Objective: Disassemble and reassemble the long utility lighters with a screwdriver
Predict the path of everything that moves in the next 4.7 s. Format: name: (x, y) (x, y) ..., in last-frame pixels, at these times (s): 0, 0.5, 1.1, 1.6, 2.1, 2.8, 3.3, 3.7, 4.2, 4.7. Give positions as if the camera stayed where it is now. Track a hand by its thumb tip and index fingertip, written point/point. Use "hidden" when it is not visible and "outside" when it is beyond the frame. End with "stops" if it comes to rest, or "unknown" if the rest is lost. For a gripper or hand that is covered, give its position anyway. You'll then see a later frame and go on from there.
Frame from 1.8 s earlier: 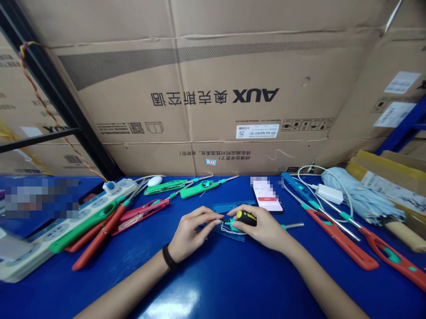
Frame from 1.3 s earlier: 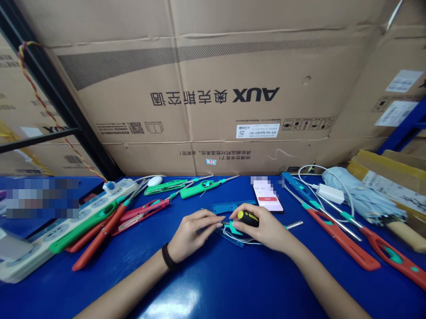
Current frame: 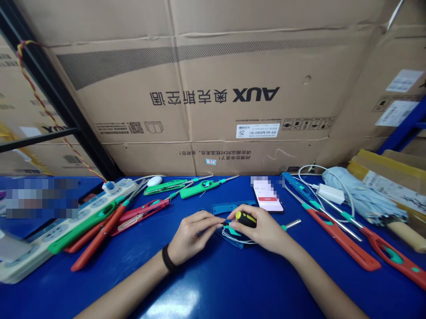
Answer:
left hand: (219, 226)/(227, 221) (217, 223)/(228, 218) (217, 226)/(226, 215) (214, 232)/(221, 220) (222, 243)/(226, 227) (222, 242)/(228, 231) stops
right hand: (231, 224)/(230, 222) (232, 229)/(226, 220) (233, 226)/(228, 222) (234, 227)/(231, 226) (234, 230)/(230, 228) (234, 229)/(233, 227) (238, 232)/(233, 226) (242, 227)/(240, 225) (244, 230)/(238, 227) (242, 231)/(237, 227)

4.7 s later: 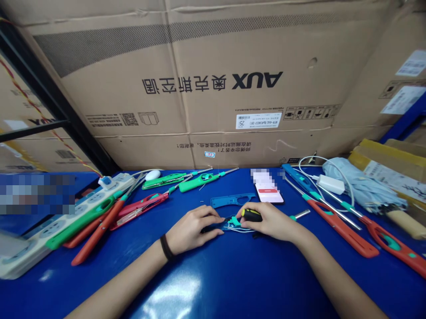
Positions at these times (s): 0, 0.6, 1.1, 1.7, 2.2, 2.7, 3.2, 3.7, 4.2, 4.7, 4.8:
yellow and black screwdriver: (252, 214) (251, 215) (250, 218) (248, 220) (248, 224) (248, 223) (251, 218) (251, 219) stops
right hand: (242, 223)/(237, 219) (245, 220)/(237, 219) (249, 224)/(238, 222) (251, 224)/(239, 223) (246, 225)/(237, 228) (247, 224)/(237, 227) (244, 223)/(237, 222) (249, 223)/(239, 222) stops

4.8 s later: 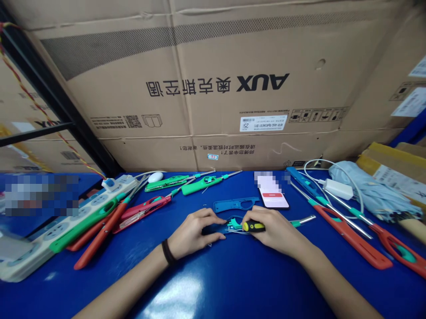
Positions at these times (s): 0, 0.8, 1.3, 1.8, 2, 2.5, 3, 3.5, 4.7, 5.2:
yellow and black screwdriver: (254, 227) (252, 228) (252, 225) (252, 221) (251, 216) (249, 211) (246, 213) (242, 219) (267, 214) (271, 208)
left hand: (225, 239)/(229, 223) (224, 238)/(229, 223) (222, 236)/(235, 225) (222, 234)/(235, 226) (221, 235)/(235, 227) (222, 234)/(236, 228) (223, 235)/(234, 228) (222, 235)/(221, 231) (218, 229)/(224, 224) (218, 229)/(224, 225)
right hand: (253, 228)/(244, 229) (254, 227)/(244, 231) (251, 226)/(243, 228) (242, 225)/(239, 225) (241, 224)/(239, 223) (240, 226)/(239, 220) (233, 227)/(237, 223) (235, 228)/(234, 225) (257, 229)/(261, 222) (263, 217)/(262, 214)

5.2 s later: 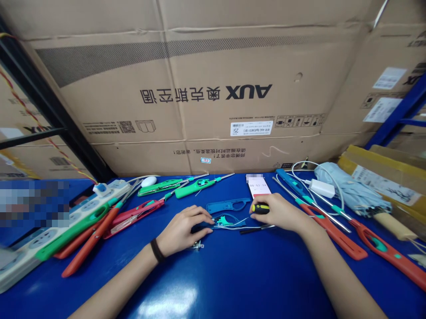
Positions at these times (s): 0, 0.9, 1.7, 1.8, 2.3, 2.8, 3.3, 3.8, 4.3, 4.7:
yellow and black screwdriver: (261, 208) (269, 217) (268, 217) (268, 218) (264, 219) (264, 221) (261, 223) stops
opened blue utility lighter with wires and metal nozzle: (228, 224) (242, 225) (242, 224) (242, 225) (241, 227) (240, 227) (235, 227) stops
left hand: (211, 230)/(216, 226) (236, 225)/(239, 219) (239, 225)/(244, 224) (238, 226)/(244, 224) (240, 226)/(243, 227) (239, 226)/(242, 228) (236, 222)/(241, 219) (224, 230)/(230, 222) (225, 226)/(230, 224) (224, 224)/(229, 224)
right hand: (253, 217)/(253, 214) (269, 227)/(262, 222) (263, 223)/(254, 220) (261, 222)/(253, 220) (257, 225)/(251, 225) (258, 225)/(252, 224) (255, 227)/(249, 227) (253, 227)/(250, 227) stops

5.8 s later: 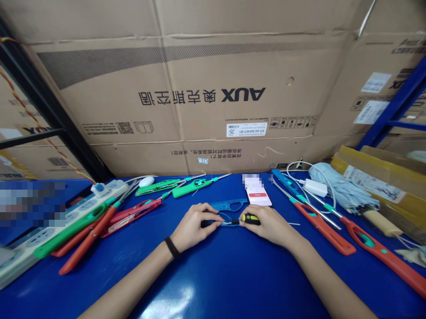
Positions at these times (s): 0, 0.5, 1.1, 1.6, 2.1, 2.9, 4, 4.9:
left hand: (220, 224)/(225, 222) (220, 224)/(225, 222) (220, 223)/(225, 222) (234, 224)/(241, 221) (231, 224)/(238, 225) (230, 223)/(238, 223) (228, 222)/(236, 222) (218, 224)/(224, 218)

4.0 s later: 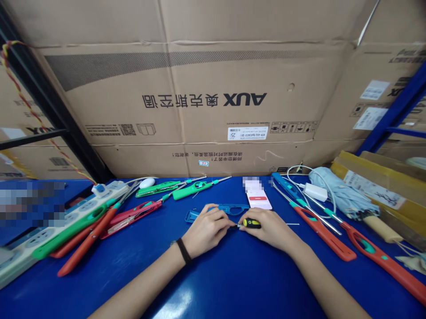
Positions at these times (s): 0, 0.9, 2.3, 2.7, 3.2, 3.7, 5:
opened blue utility lighter with wires and metal nozzle: (234, 228) (227, 225) (228, 226) (226, 225) (227, 225) (222, 224) (225, 226)
left hand: (229, 225)/(237, 226) (219, 227)/(225, 221) (219, 225)/(231, 225) (223, 224)/(231, 224) (222, 226)/(228, 223) (211, 214)/(217, 216) (223, 225)/(227, 225)

